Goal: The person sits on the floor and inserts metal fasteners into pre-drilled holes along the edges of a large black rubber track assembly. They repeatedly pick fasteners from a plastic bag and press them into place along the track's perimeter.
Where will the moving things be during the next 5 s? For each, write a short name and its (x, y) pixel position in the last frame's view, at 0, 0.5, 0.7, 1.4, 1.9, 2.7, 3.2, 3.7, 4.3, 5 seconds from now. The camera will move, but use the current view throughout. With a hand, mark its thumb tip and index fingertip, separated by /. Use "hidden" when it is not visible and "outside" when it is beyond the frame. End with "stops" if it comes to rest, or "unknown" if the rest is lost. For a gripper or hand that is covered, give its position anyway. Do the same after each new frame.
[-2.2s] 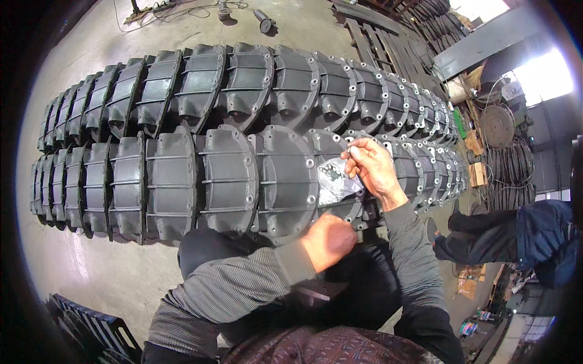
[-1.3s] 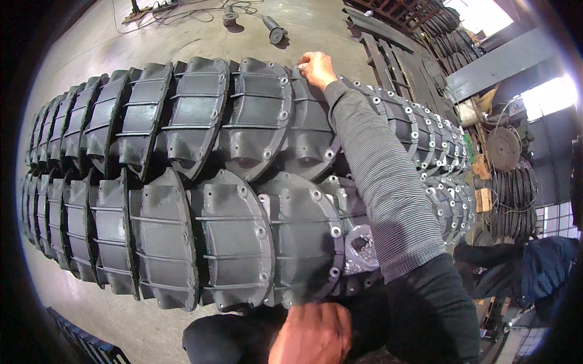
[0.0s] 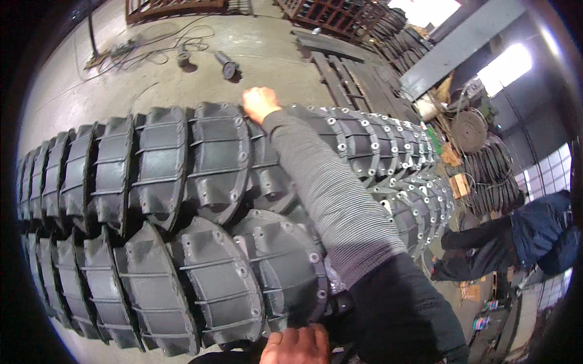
left hand: (313, 355)/(310, 332) (324, 354)/(321, 329) (326, 354)/(322, 329) (330, 355)/(325, 329) (325, 356)/(321, 329) (336, 355)/(331, 327) (327, 350)/(316, 343) (344, 327)/(327, 323) (323, 303)/(311, 298) (352, 305)/(348, 305)
right hand: (248, 103)/(250, 102) (245, 103)/(252, 98) (253, 100)/(254, 100) (251, 102)/(254, 100) (251, 103)/(254, 100) (245, 102)/(257, 99) (321, 162)/(329, 171) (320, 257)/(316, 250) (347, 241)/(342, 241) (356, 224)/(348, 222)

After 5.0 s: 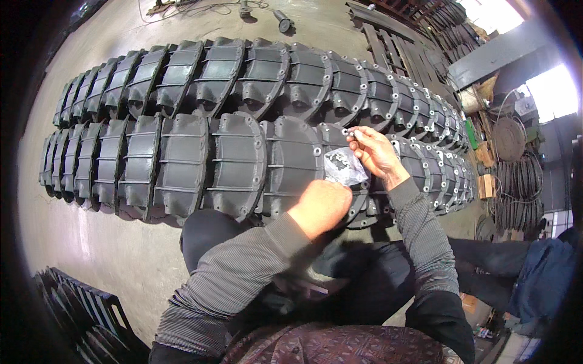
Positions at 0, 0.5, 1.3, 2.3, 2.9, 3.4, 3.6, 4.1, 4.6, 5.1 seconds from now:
small metal fastener: (351, 133) (301, 96) hidden hidden hidden hidden hidden hidden hidden hidden
left hand: (338, 201)/(335, 202) (342, 211)/(338, 211) (335, 211)/(326, 204) (333, 212)/(321, 205) (315, 198)/(309, 188) (293, 229)/(283, 223) (287, 236)/(281, 227) (283, 234)/(289, 224) (302, 239)/(306, 230) (302, 241)/(306, 232)
right hand: (357, 131)/(351, 130) (302, 97)/(302, 94) (290, 98)/(292, 98) (286, 98)/(290, 100) (345, 180)/(351, 182) (341, 250)/(337, 254) (345, 252)/(339, 255) (335, 247)/(330, 250) (327, 244)/(327, 246) (324, 247)/(325, 250)

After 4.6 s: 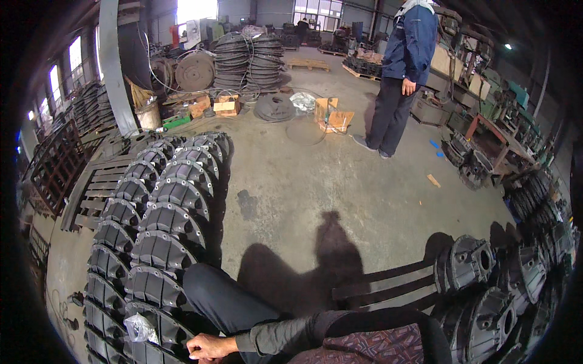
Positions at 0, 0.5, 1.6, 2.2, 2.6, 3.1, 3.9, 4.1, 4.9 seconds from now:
left hand: (224, 346)/(219, 340) (225, 347)/(220, 341) (226, 354)/(221, 348) (227, 355)/(222, 350) stops
right hand: (189, 356)/(196, 353) (193, 357)/(200, 355) (201, 362)/(205, 356) stops

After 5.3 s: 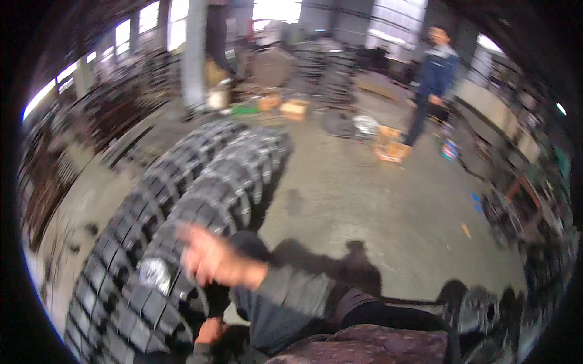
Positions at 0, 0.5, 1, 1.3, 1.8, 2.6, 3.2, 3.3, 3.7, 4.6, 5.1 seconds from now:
clear plastic bag of fasteners: (155, 274) (155, 274) (155, 274) (155, 274) (155, 274) (155, 274) (156, 275) (159, 275) (173, 281) (106, 338) hidden
left hand: (229, 326)/(225, 324) (226, 326)/(221, 323) (227, 328)/(221, 325) (226, 329)/(221, 327) (224, 330)/(219, 329) (223, 353)/(219, 353) (132, 335)/(130, 342) (134, 335)/(132, 342) (151, 346)/(146, 348) outside unknown
right hand: (191, 259)/(182, 238) (187, 160)/(196, 125) (333, 42)/(348, 37) (352, 44)/(368, 39) (232, 219)/(230, 188) (163, 296)/(164, 301) (151, 261)/(150, 260) (148, 265)/(150, 263) (154, 280)/(157, 272) (95, 330)/(94, 327) unknown

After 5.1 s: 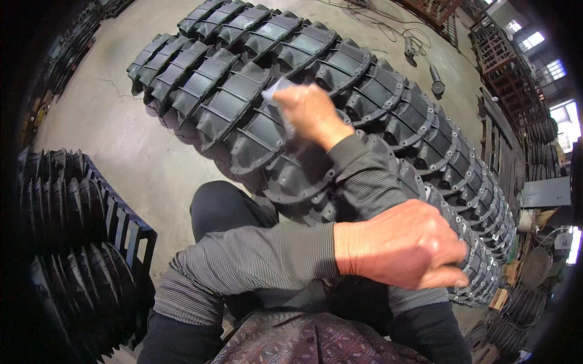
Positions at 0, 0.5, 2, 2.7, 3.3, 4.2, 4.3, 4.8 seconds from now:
clear plastic bag of fasteners: (278, 96) (269, 114) (281, 106) stops
left hand: (454, 284)/(437, 260) (454, 249)/(433, 226) (377, 228)/(387, 214) (379, 228)/(390, 214) (379, 228)/(391, 213) (382, 226)/(395, 212) stops
right hand: (283, 106)/(278, 99) (278, 115)/(278, 115) (441, 110)/(441, 108) stops

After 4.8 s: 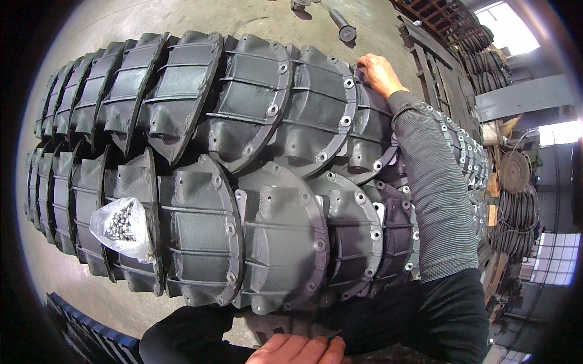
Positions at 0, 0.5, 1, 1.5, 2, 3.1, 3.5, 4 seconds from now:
left hand: outside/(335, 339) outside/(332, 340) outside/(327, 340) outside/(328, 351) outside (299, 356)/(300, 336) (307, 355)/(306, 333) (312, 361)/(314, 333)
right hand: (362, 69)/(361, 65) (354, 65)/(363, 67) (355, 65)/(364, 68) (223, 144)/(235, 141) (131, 211)/(135, 206) (325, 46)/(324, 44) (321, 48)/(320, 44) (317, 49)/(315, 45)

